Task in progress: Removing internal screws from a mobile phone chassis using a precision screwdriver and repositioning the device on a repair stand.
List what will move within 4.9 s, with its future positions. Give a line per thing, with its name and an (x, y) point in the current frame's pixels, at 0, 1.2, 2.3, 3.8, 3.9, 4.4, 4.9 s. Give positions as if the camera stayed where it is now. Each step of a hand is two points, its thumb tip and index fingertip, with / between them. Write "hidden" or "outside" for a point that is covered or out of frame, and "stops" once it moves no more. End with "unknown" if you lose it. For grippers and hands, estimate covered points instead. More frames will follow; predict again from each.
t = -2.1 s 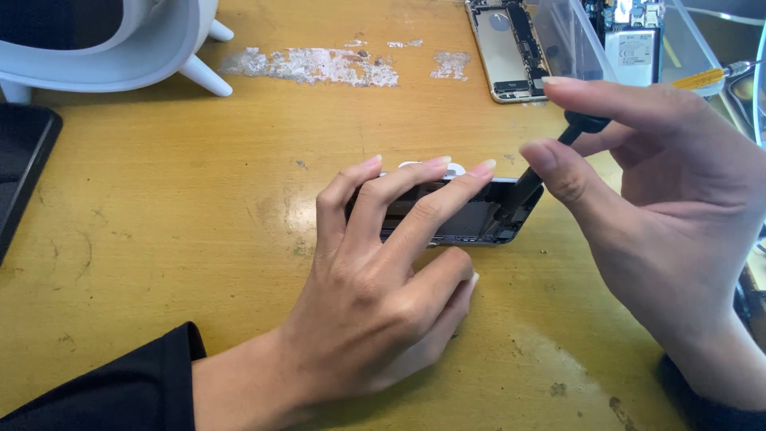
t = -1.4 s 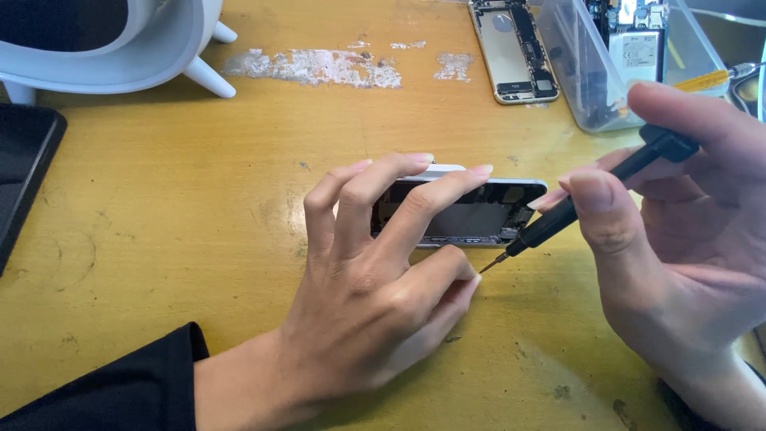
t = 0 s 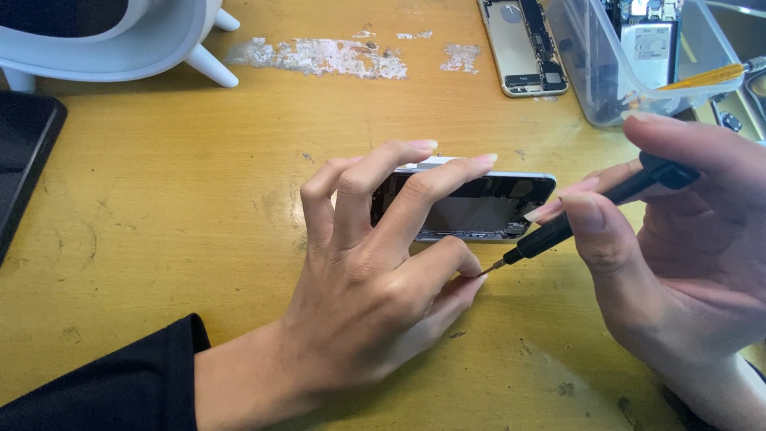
black precision screwdriver: (577, 218) (560, 199) (526, 170) (627, 162) (618, 168) (590, 173) (631, 175)
left hand: (465, 246)/(442, 276) (465, 267)/(464, 225) (447, 264)/(459, 221) (436, 258)/(458, 222) (437, 254)/(462, 220) (443, 257)/(467, 223) (488, 271)/(471, 260)
right hand: (573, 192)/(636, 129) (563, 177)/(638, 134) (527, 145)/(556, 87) (630, 103)/(653, 37) (597, 123)/(628, 62) (567, 133)/(589, 85) (649, 109)/(667, 49)

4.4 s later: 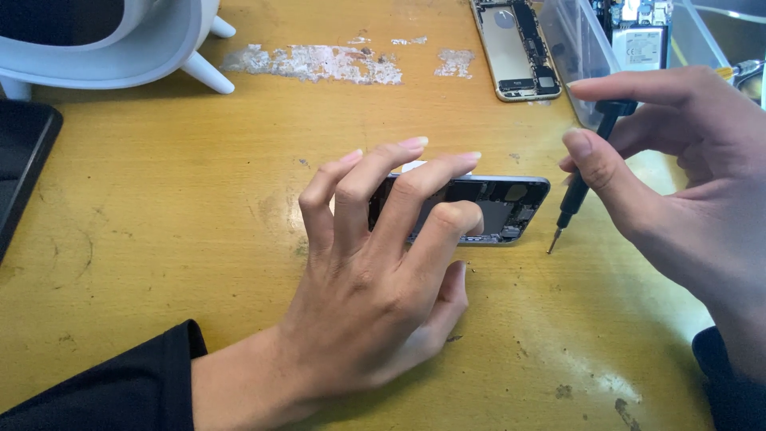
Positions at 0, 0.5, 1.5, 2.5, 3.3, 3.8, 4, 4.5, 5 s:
black precision screwdriver: (584, 175) (625, 177) (582, 195) stops
left hand: (440, 259)/(463, 226) (485, 273)/(468, 263) (480, 265)/(457, 284) (473, 266)/(453, 297) (469, 264)/(448, 295) (463, 261)/(447, 293) (461, 258)/(450, 288) (467, 257)/(450, 281) (467, 257)/(444, 281)
right hand: (561, 136)/(581, 89) (641, 112)/(657, 53) (587, 140)/(620, 81) (573, 148)/(610, 90) (578, 148)/(609, 92) (589, 144)/(621, 86) stops

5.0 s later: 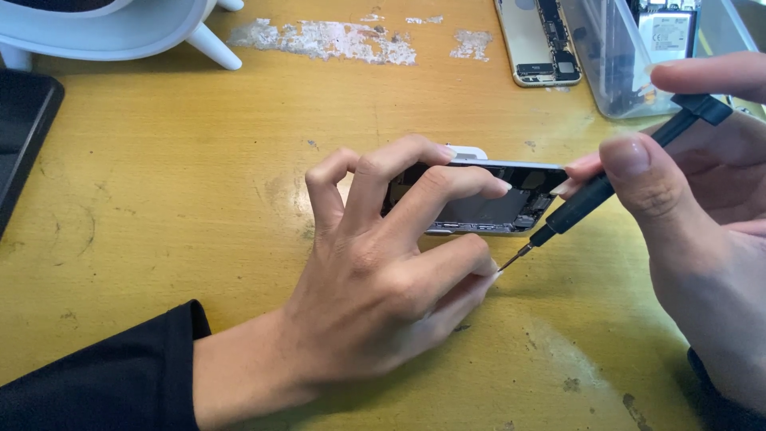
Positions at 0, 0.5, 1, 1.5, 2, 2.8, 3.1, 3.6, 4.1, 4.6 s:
black precision screwdriver: (601, 188) (582, 182) (558, 187) (536, 173) (505, 155) (532, 177) (537, 176) stops
left hand: (483, 246)/(459, 270) (412, 212)/(388, 260) (416, 216)/(390, 253) (420, 217)/(397, 249) (415, 216)/(396, 249) (423, 226)/(407, 249) (422, 229)/(403, 246) (428, 234)/(403, 244) (434, 237)/(405, 244) (438, 238)/(410, 238)
right hand: (617, 128)/(655, 71) (589, 153)/(646, 101) (558, 162)/(627, 118) (532, 163)/(601, 90) (499, 127)/(538, 72) (562, 129)/(607, 73) (568, 128)/(605, 82) (572, 129)/(616, 83) (572, 128)/(615, 87) (570, 128)/(612, 79)

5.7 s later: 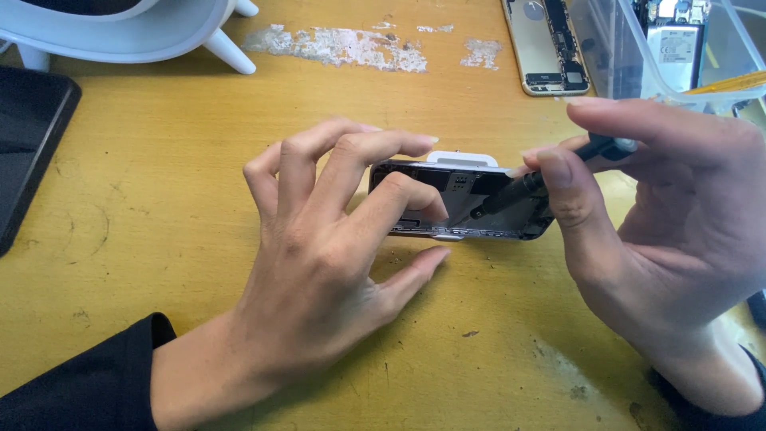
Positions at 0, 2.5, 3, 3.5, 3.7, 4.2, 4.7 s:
black precision screwdriver: (531, 186) (562, 213) (572, 204) (558, 203) (554, 205) (538, 229) (536, 230)
right hand: (550, 148)/(606, 108) (544, 192)/(592, 132) (578, 172)/(603, 113) (592, 145)/(633, 98) (582, 148)/(626, 100) (564, 174)/(605, 125) (559, 174)/(596, 127)

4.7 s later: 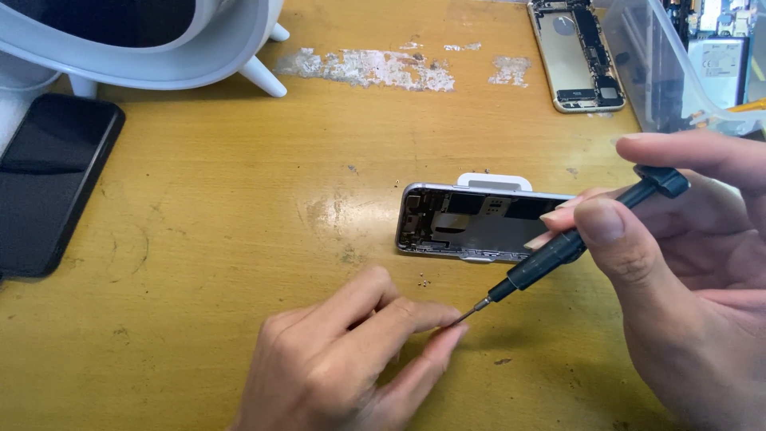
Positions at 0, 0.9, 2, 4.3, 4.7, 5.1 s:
black precision screwdriver: (565, 248) (575, 266) (562, 215) hidden (495, 172) (543, 205)
left hand: (456, 314)/(450, 317) (451, 314)/(445, 325) (433, 251)/(401, 140) (445, 246)/(442, 173) (449, 247)/(445, 171) (442, 241)/(442, 159)
right hand: (589, 190)/(629, 141) (609, 239)/(653, 176) (538, 223)/(641, 139) unknown

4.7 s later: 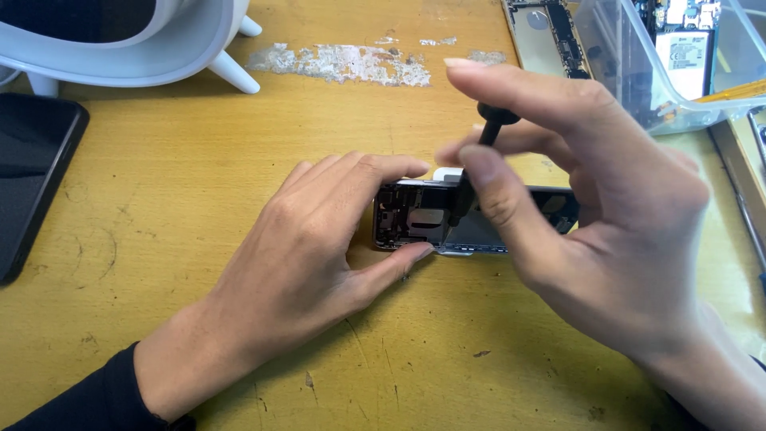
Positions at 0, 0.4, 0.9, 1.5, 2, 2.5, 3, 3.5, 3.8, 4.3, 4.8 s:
black precision screwdriver: (472, 176) (522, 205) (516, 212) (545, 187) (545, 192) (546, 206) (545, 214) (544, 214) (543, 213) (534, 209) (493, 213)
left hand: (430, 251)/(423, 174) (423, 245)/(420, 163) (405, 213)/(387, 131) (453, 273)/(416, 249) (449, 270)/(422, 270) (441, 259)/(420, 260) (445, 260)/(421, 262) (445, 264)/(421, 257) (438, 255)/(413, 259) (439, 271)/(410, 227) (387, 211)/(377, 197)
right hand: (471, 148)/(474, 77) (593, 157)/(635, 99) (618, 111)/(636, 87) (639, 133)/(657, 112) unknown

